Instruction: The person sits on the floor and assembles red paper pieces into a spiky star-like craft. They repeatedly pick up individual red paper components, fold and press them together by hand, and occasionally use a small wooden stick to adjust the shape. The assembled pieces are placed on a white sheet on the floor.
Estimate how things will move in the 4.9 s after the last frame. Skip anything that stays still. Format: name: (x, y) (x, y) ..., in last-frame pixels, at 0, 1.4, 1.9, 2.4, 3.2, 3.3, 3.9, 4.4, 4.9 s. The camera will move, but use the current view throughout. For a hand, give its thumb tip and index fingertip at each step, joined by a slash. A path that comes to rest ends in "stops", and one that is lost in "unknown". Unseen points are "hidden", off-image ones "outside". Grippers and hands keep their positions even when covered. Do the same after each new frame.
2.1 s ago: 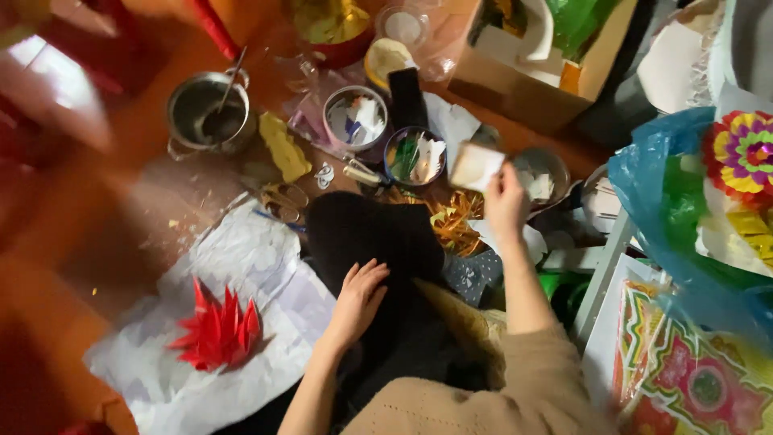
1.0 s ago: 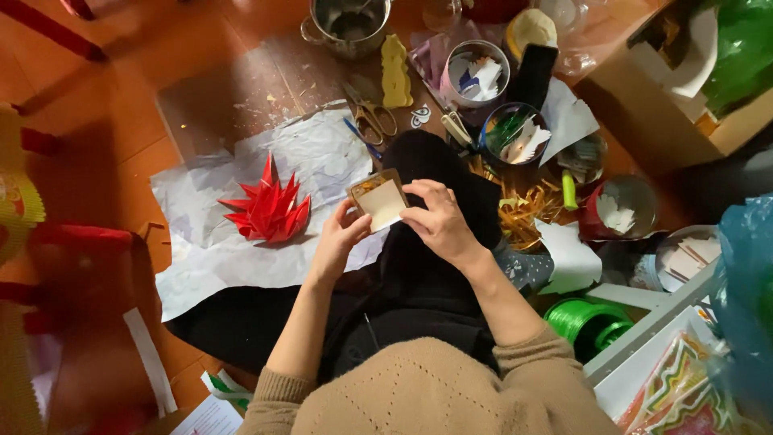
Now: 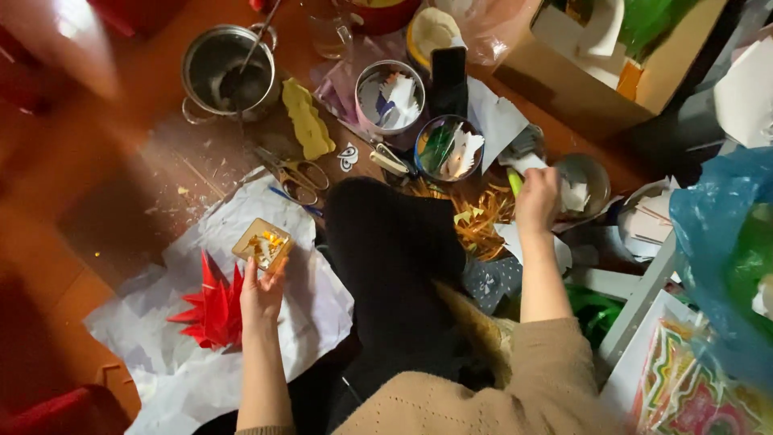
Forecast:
small clear box of gold foil pieces: (262, 245) (234, 270) stops
steel pot with handles: (230, 73) (199, 140) (171, 201) stops
wooden glue stick: hidden (243, 174) (204, 214) (213, 170) (217, 225) (208, 209) (206, 171) stops
red paper cone: (208, 271) (208, 271) (208, 271) (211, 273) (176, 277) (164, 279) (177, 288) (205, 282) (215, 295)
left hand: (251, 255)/(259, 253) (162, 314)/(158, 307) (203, 300)/(193, 289) (219, 294)/(211, 278) (171, 297)/(167, 291) (165, 302)/(161, 290) (175, 300)/(176, 292) (197, 294)/(201, 290) (220, 298)/(224, 300)
right hand: (531, 176)/(529, 174) (252, 154)/(250, 151) (216, 235)/(230, 211) (250, 191)/(255, 193) (277, 224)/(264, 218) (270, 206)/(256, 204) (229, 201)/(230, 201) (218, 230)/(210, 228) (219, 300)/(199, 304)

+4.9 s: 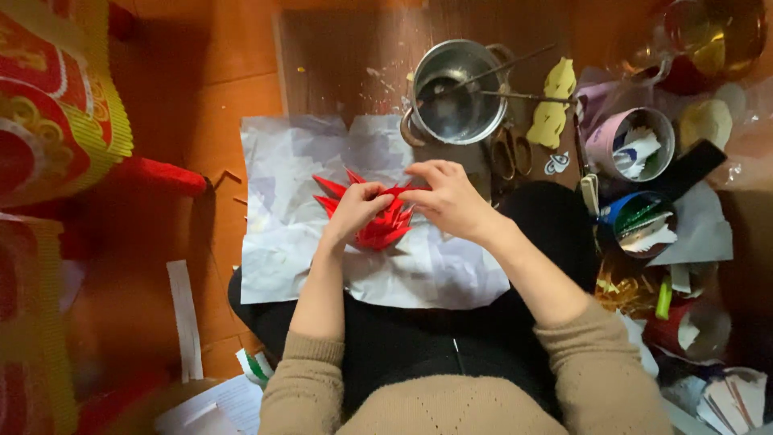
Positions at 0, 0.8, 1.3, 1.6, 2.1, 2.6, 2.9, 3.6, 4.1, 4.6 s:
red paper cone: (393, 192) (398, 182) (387, 169) (403, 180) (385, 177) (390, 190) (390, 167) stops
small gold foil strip: hidden hidden hidden (455, 188) (410, 190) (402, 211) (406, 193) (414, 167) (397, 175) (395, 173)
left hand: (391, 197)/(391, 201) (391, 193)/(392, 192) (383, 182)/(387, 180) (395, 192)/(400, 189) (392, 191)/(404, 186) (389, 201)/(404, 206) (382, 181)/(388, 168) (389, 183)/(389, 167) (397, 189)/(396, 170) (388, 182)/(392, 176)
right hand: (414, 205)/(403, 195) (459, 186)/(462, 183) (463, 198)/(466, 198) (464, 194)/(466, 191) (423, 194)/(421, 194) (404, 218)/(404, 220) (401, 196)/(407, 188) (408, 171)/(411, 171) (394, 174)/(397, 171) (392, 174)/(396, 171)

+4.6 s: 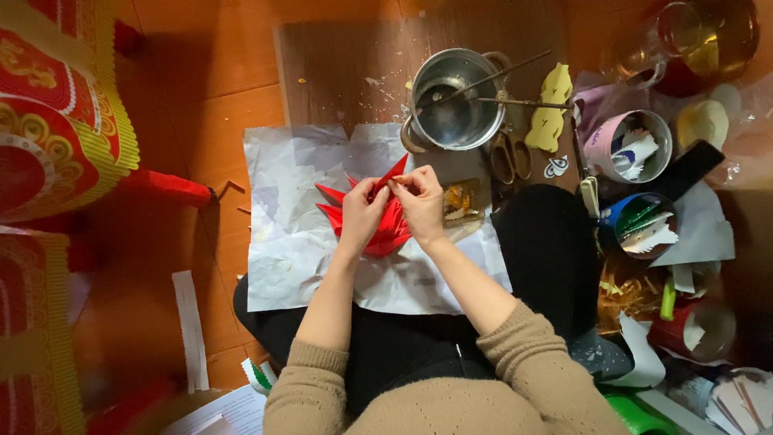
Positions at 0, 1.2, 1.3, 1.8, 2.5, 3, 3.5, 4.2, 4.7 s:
red paper cone: (393, 174) (401, 183) (401, 183) (384, 185) (304, 166) stops
red paper cone: hidden hidden hidden hidden (377, 195) (364, 169) (371, 171) (394, 204) (406, 204)
small gold foil strip: (394, 180) (403, 180) (403, 180) (385, 185) (301, 160) stops
left hand: (387, 189)/(391, 183) (393, 193)/(398, 192) (393, 194)/(398, 192) (372, 195)/(379, 185) (353, 174)/(352, 165) (358, 180)/(364, 173) (366, 184)/(370, 180) (393, 222)/(390, 227) (393, 214)/(394, 216)
right hand: (391, 182)/(395, 178) (397, 186)/(420, 143) (398, 187)/(420, 143) (411, 174)/(427, 145) (371, 216)/(369, 210) (414, 153)/(417, 136) (434, 163)/(441, 141) (399, 217)/(401, 217) (455, 190)/(455, 189)

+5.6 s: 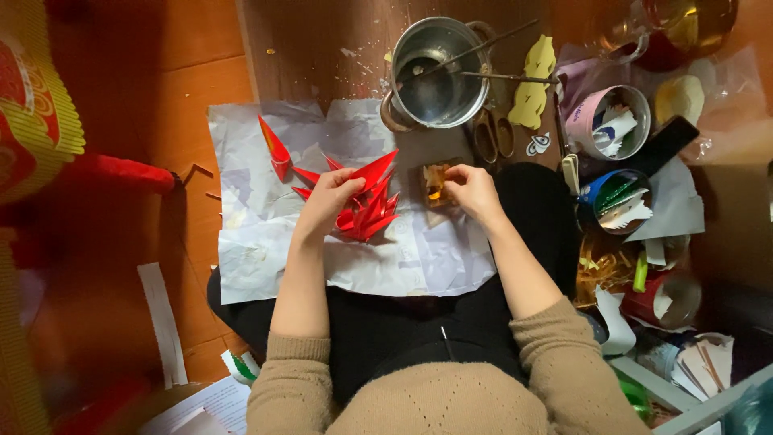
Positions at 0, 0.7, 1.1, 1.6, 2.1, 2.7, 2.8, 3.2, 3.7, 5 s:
red paper cone: (374, 170) (400, 185) (406, 183) (400, 175) (395, 171) (392, 170) (395, 172) (400, 186) (395, 188) (277, 159)
small gold foil strip: hidden (430, 182) (425, 197) (446, 176) (425, 180) (413, 178) (414, 175) (401, 186) (399, 186) hidden
left hand: (366, 183)/(371, 181) (385, 192)/(393, 190) (394, 194)/(402, 190) (394, 189)/(400, 182) (391, 186)/(397, 178) (380, 179)/(386, 168) (384, 185)/(389, 170) (398, 205)/(403, 185) (389, 195)/(394, 190) (288, 160)/(255, 143)
right hand: (445, 183)/(444, 173) (429, 193)/(432, 172) (419, 197)/(422, 176) (440, 185)/(448, 169) (427, 176)/(423, 172) (417, 183)/(431, 154) (419, 182)/(434, 143) (403, 189)/(399, 146) (403, 184)/(398, 142) (401, 189)/(393, 176)

